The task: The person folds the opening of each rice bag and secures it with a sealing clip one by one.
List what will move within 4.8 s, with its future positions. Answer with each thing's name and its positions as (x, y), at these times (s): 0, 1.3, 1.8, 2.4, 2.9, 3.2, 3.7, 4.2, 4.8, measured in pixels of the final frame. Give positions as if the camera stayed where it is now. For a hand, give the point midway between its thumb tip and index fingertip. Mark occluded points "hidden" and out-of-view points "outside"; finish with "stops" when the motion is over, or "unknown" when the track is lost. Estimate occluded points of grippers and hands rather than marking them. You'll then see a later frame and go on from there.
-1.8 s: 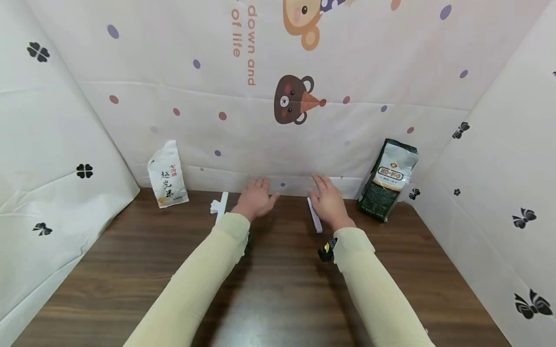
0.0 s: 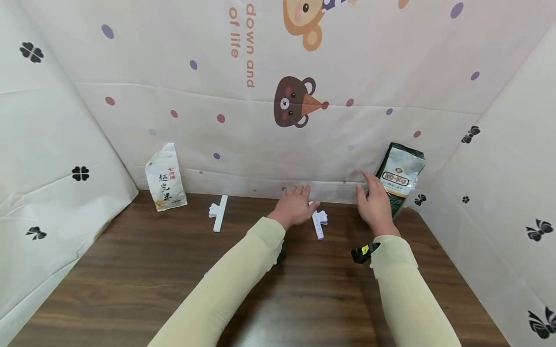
green and silver KO-KO rice bag: (400, 180) (400, 180) (400, 180) (400, 180) (393, 181) (392, 183) (393, 187) (394, 191) (390, 200)
left hand: (316, 194) (341, 193) unknown
right hand: (364, 178) (399, 167) (413, 159) (426, 156) (427, 157) (427, 161) (416, 172) (417, 179) (409, 194)

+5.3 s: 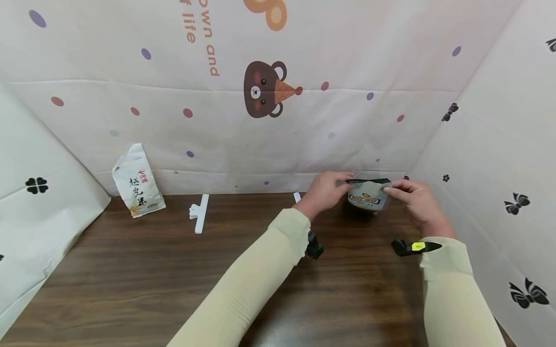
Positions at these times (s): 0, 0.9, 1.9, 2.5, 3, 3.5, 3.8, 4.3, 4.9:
green and silver KO-KO rice bag: (367, 197) (368, 205) (361, 226) (334, 230) (304, 227) (275, 220) (262, 218) (246, 215) (247, 213)
left hand: (359, 182) (364, 182) (353, 187) (328, 188) (294, 185) (263, 178) (247, 175) (227, 174) (236, 174)
right hand: (388, 190) (398, 194) (393, 201) (365, 199) (333, 193) (300, 187) (286, 183) (267, 180) (265, 182)

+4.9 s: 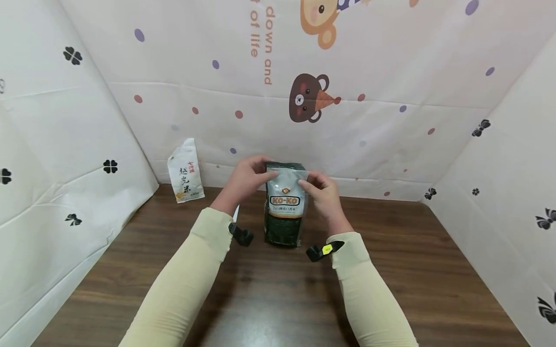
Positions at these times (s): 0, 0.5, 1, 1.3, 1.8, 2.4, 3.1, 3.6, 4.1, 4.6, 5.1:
left hand: (279, 170) (292, 171) (292, 171) (290, 171) (287, 171) stops
right hand: (302, 179) (300, 182) (301, 183) (302, 181) (304, 180) (305, 183) (302, 180) (283, 170) (284, 173) (286, 178) (286, 182)

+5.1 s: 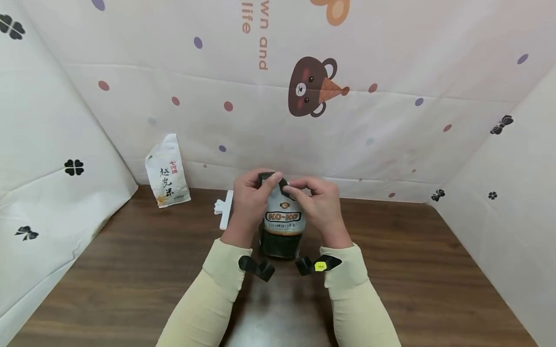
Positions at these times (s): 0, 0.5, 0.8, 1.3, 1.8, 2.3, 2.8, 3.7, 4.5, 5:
left hand: (282, 175) (283, 179) (281, 177) (281, 180) (286, 189) stops
right hand: (286, 188) (288, 189) (289, 190) (294, 192) (294, 191) (299, 194) (301, 195) (304, 194) (323, 184) (328, 184)

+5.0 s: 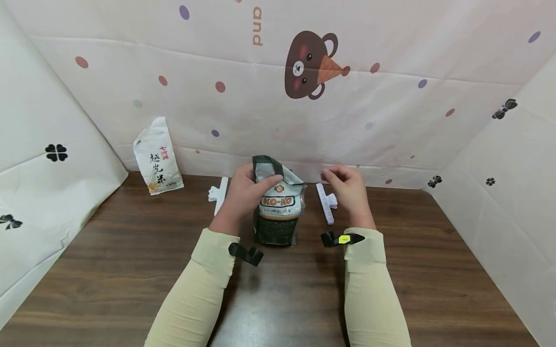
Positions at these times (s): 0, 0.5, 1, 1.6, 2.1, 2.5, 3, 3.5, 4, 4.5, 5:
lavender sealing clip: (327, 203) (327, 203) (327, 203) (327, 203) (327, 203) (326, 204) (324, 203) (325, 207) (326, 192) (332, 257) hidden
right hand: (326, 171) (327, 176) (330, 179) (332, 183) (334, 187) (334, 191) (333, 198) (332, 199) (333, 185) (342, 172) (340, 176)

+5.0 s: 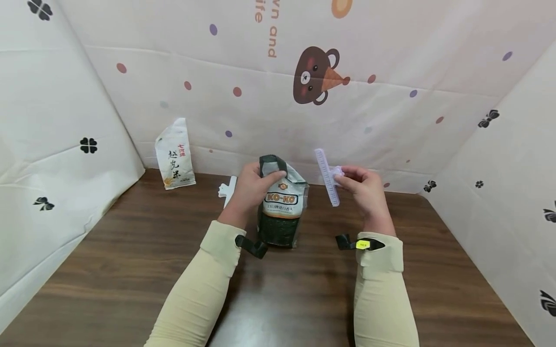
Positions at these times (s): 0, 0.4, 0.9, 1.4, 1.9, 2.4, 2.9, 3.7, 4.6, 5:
lavender sealing clip: (328, 176) (329, 173) (326, 173) (327, 173) (324, 175) (320, 178) (317, 183) (315, 186) (311, 188) (309, 187)
right hand: (340, 172) (343, 171) (339, 172) (340, 172) (338, 174) (333, 176) (330, 180) (327, 183) (321, 183) (321, 183)

